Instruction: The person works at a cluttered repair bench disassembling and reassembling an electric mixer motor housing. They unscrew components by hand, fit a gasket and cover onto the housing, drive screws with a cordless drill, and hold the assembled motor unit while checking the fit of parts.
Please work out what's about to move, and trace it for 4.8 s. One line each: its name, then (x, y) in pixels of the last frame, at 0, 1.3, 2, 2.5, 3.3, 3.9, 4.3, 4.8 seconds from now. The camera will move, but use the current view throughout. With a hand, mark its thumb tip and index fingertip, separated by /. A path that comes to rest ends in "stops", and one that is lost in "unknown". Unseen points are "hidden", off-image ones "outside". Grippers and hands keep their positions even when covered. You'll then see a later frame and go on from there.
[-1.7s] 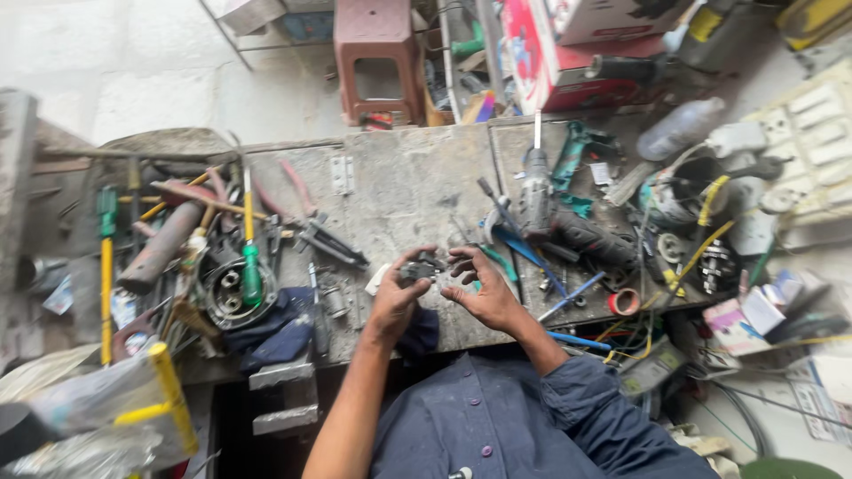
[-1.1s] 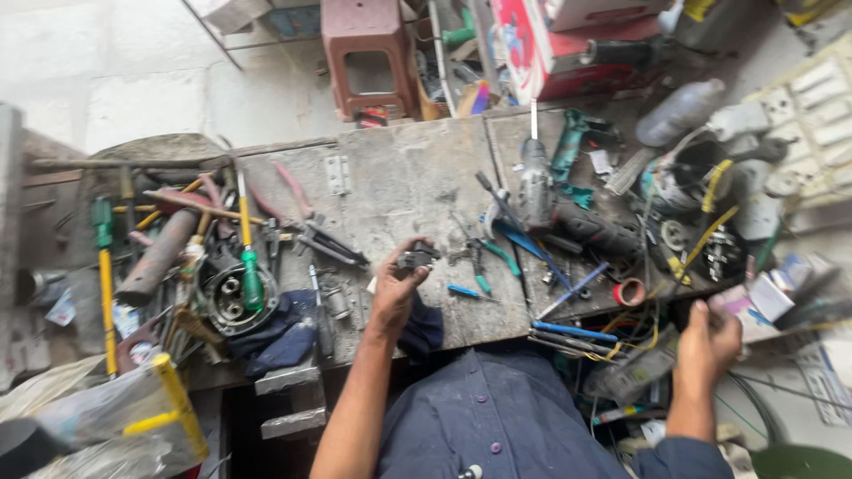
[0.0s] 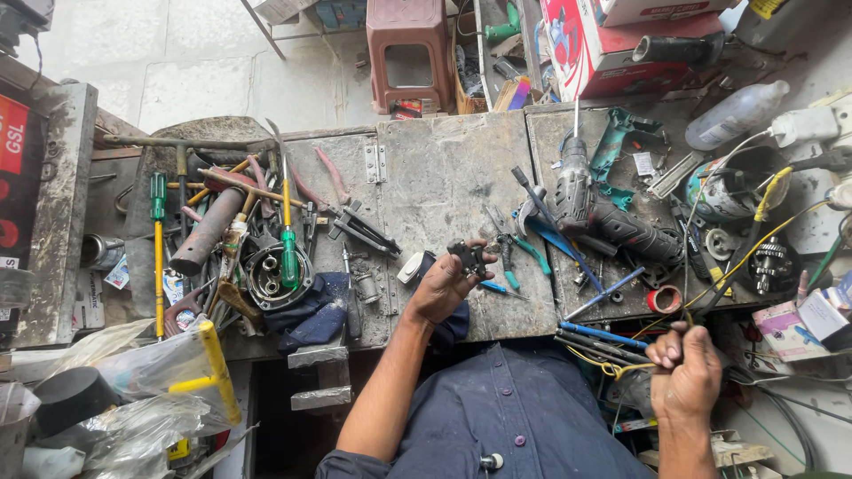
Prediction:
small black trigger switch: (467, 257) (438, 255) (441, 248) (440, 257) (456, 259) (464, 273) (465, 272) (473, 276)
yellow test lead wire with probes: (655, 362) (679, 374) (667, 328) (658, 349) (589, 392) (578, 398) (576, 393) (568, 379)
left hand: (450, 258)/(482, 243) (409, 242)/(451, 239) (415, 239)/(450, 232) (418, 253)/(441, 242) (442, 267)/(456, 241) (449, 282)/(458, 253) (456, 283)/(461, 254) (470, 289)/(471, 258)
right hand: (701, 327)/(677, 330) outside (800, 224)/(799, 230) (782, 222)/(780, 229) (616, 249)/(614, 246) (496, 284)/(500, 285) (492, 282)/(498, 279) (490, 279)/(495, 271)

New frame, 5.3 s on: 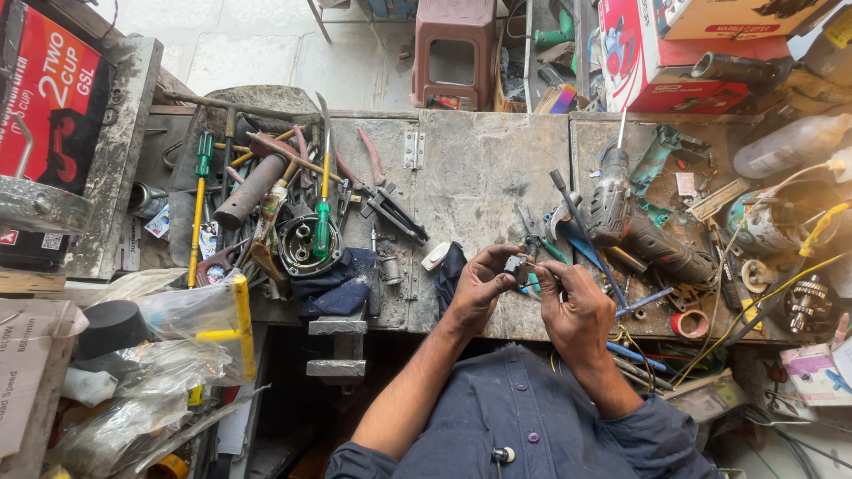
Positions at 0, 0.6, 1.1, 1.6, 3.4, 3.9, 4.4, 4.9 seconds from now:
small black trigger switch: (516, 267) (516, 267) (515, 269) (513, 269) (473, 264) (488, 267) (481, 271) (475, 273)
yellow test lead wire with probes: (652, 375) (651, 373) (651, 374) (650, 373) hidden (685, 410) (603, 391) (591, 398)
left hand: (512, 280)/(517, 250) (512, 283)/(516, 243) (507, 281)/(508, 247) (506, 280)/(497, 254) (458, 261)/(465, 237) (465, 265)/(477, 243) (461, 265)/(476, 252) (464, 265)/(472, 254)

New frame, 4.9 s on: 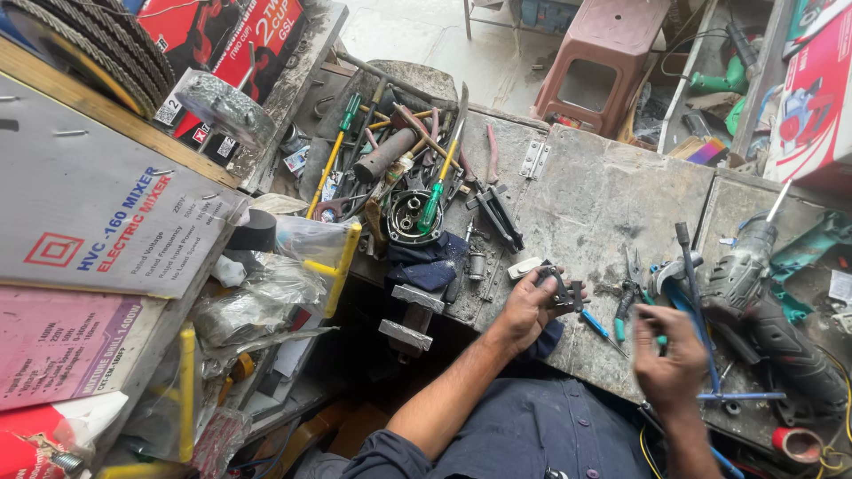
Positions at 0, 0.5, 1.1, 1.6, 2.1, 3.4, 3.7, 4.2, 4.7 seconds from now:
small black trigger switch: (559, 290) (539, 277) (492, 282) (493, 304) (488, 304) (589, 354) (613, 392) hidden hidden
yellow test lead wire with probes: (648, 452) outside stops
small white plastic part: (524, 267) (524, 267) (524, 267) (501, 273) (545, 275) (602, 347) (626, 380) (552, 368) (546, 407)
small blue tester screwdriver: (599, 327) (585, 317) (572, 317) hidden hidden (556, 328) stops
left hand: (550, 278)/(561, 271) (542, 281)/(537, 265) (508, 280)/(500, 265) (507, 318)/(489, 284) (506, 316)/(488, 285) (613, 361)/(605, 337) (642, 405)/(632, 372) (561, 378)/(560, 358) (557, 433)/(564, 412)
right hand: (643, 320)/(645, 310) (587, 324)/(586, 310) (567, 303)/(571, 287) (505, 291)/(501, 265) (530, 287)/(546, 272) (602, 382)/(629, 349) (622, 417)/(653, 385) (543, 454)/(587, 441) outside

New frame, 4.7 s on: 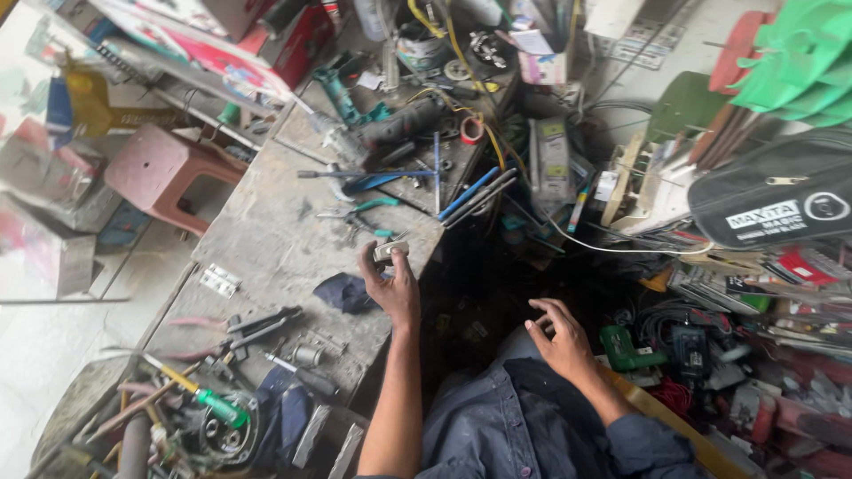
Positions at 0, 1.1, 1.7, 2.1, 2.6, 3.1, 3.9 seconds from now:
small white plastic part: (390, 250) (593, 203) hidden hidden hidden hidden hidden
left hand: (395, 243)/(377, 235) (516, 147)/(500, 129) (444, 205)/(430, 195) (444, 202)/(432, 194) (444, 206)/(430, 195) (447, 206)/(434, 196) (592, 169)/(591, 151)
right hand: (523, 318)/(526, 294) (579, 202)/(592, 193) (553, 169)/(563, 159) (551, 170)/(561, 160) (555, 171)/(568, 155) (569, 172)/(574, 156) (665, 314)/(669, 311)

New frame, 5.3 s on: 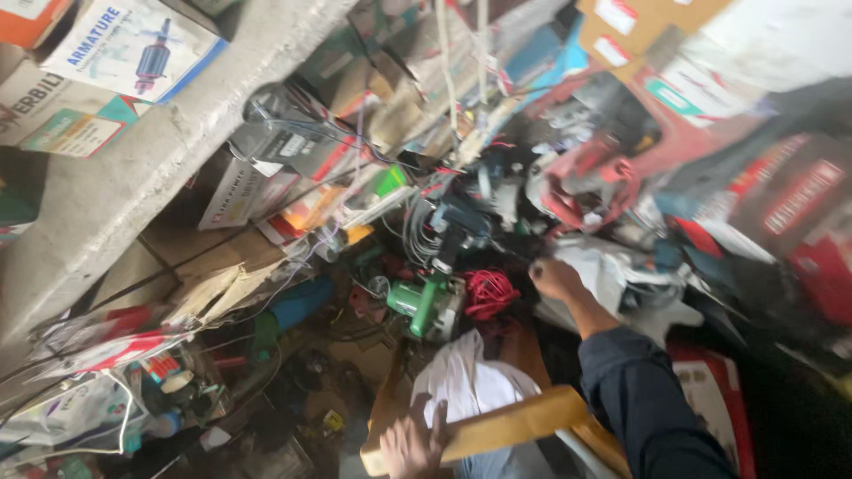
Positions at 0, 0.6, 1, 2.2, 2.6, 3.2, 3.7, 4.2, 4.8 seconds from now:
right hand: (524, 266)/(526, 265) (509, 276)/(510, 271) (504, 280)/(504, 280) outside outside outside outside outside outside

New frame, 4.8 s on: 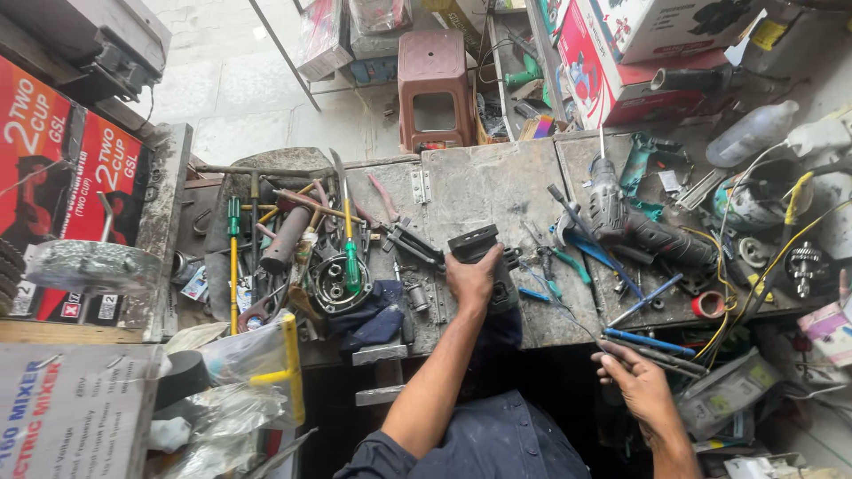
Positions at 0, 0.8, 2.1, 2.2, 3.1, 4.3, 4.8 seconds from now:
black motor housing: (485, 266) (496, 260) (515, 268) (516, 259) (523, 254) (559, 281) (555, 277)
black plastic baffle ring: (474, 239) (483, 235) (504, 242) (510, 241) (522, 251) (560, 278) (557, 273)
left hand: (501, 242)/(458, 248) (512, 239)/(476, 246) (536, 253)/(495, 249) (544, 253)/(497, 242) (551, 271)/(488, 233) (564, 296)/(531, 252) (561, 291)/(528, 247)
right hand: (596, 348)/(591, 332) (625, 320)/(615, 311) (647, 306)/(634, 294) (647, 298)/(636, 287) (624, 297)/(623, 280) (556, 318)/(550, 284) (551, 303)/(549, 282)

